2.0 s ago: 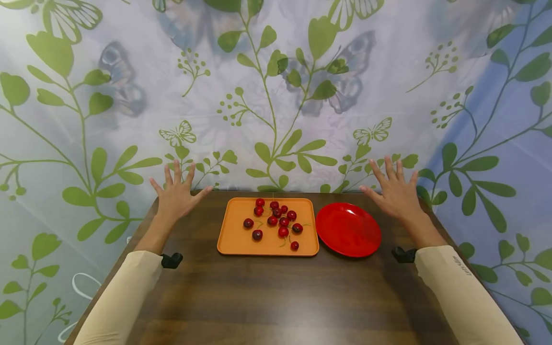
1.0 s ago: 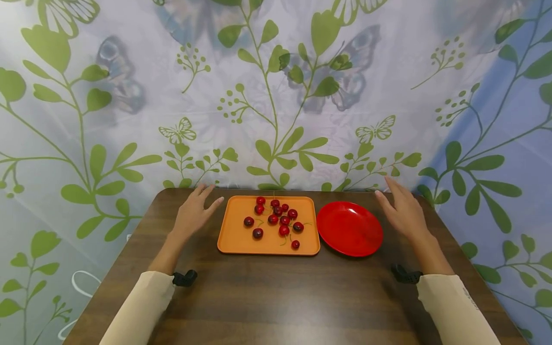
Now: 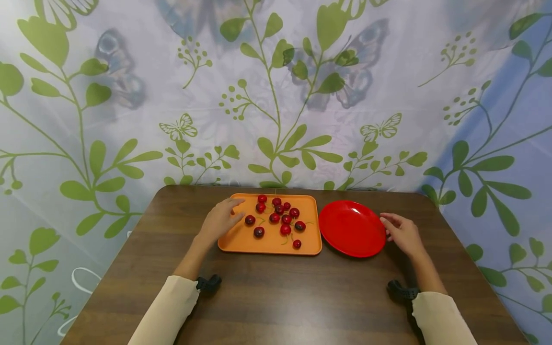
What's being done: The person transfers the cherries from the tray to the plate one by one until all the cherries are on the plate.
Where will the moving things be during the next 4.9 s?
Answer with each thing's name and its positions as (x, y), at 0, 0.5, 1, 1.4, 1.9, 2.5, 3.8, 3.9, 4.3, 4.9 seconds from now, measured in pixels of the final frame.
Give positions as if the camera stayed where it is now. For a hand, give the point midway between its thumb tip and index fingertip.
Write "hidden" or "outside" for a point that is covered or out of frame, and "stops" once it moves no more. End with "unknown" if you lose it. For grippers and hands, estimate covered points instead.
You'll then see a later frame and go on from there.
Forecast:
pair of dark cherries joined by stems: (254, 226) (254, 226) (254, 226) (255, 225) (255, 226) (253, 227) (263, 211) (266, 211) (278, 215) (303, 220)
left hand: (248, 208) (251, 212) (253, 217) (257, 219) (255, 219) (255, 225) (264, 208) (266, 208) (280, 213) (305, 217)

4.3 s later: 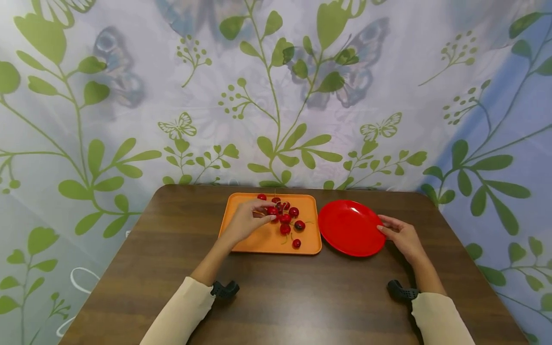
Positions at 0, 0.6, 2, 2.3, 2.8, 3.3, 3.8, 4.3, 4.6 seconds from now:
pair of dark cherries joined by stems: (278, 215) (303, 219) (354, 222) (359, 222) stops
left hand: (279, 212) (305, 216) (359, 217) (365, 218) (362, 219) (360, 219) stops

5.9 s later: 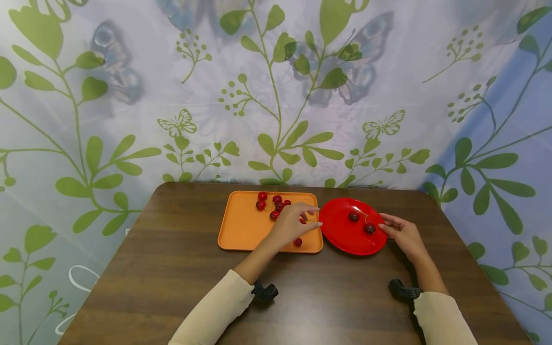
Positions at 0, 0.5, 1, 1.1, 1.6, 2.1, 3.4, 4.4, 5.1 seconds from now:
small red cherry: (298, 242) (298, 242) (298, 242) (298, 242) (300, 242) (298, 240) (310, 237) (348, 241) (362, 239)
left hand: (325, 218) (313, 226) (307, 236) (307, 239) (306, 244) (308, 246) (318, 239) (357, 243) (374, 241)

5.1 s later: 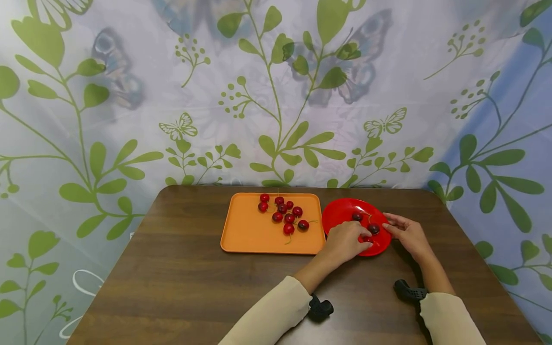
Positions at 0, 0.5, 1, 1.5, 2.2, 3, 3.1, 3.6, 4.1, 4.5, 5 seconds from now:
left hand: (377, 242) (377, 241) (379, 241) (374, 236) (346, 232) (305, 222) (301, 221) (288, 220) (292, 227) (295, 233) (295, 236)

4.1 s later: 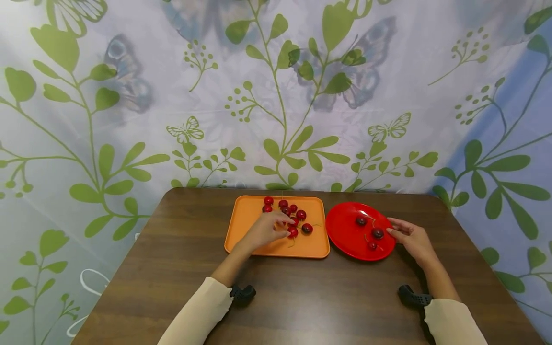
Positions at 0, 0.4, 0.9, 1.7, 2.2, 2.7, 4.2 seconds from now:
bright red cherry: (292, 233) (293, 233) (291, 235) (289, 236) (288, 235) (289, 233) (320, 226)
left hand: (295, 229) (299, 236) (299, 239) (296, 240) (295, 239) (296, 238) (329, 230)

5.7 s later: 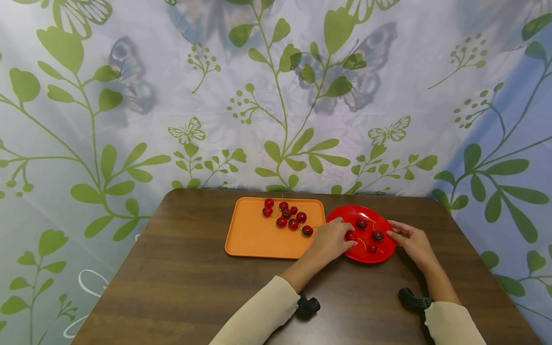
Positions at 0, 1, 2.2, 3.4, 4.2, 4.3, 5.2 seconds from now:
bright red cherry: (350, 236) (353, 241) (360, 245) stops
left hand: (360, 239) (362, 244) (370, 249) (345, 237) (319, 229) (317, 230) (313, 234)

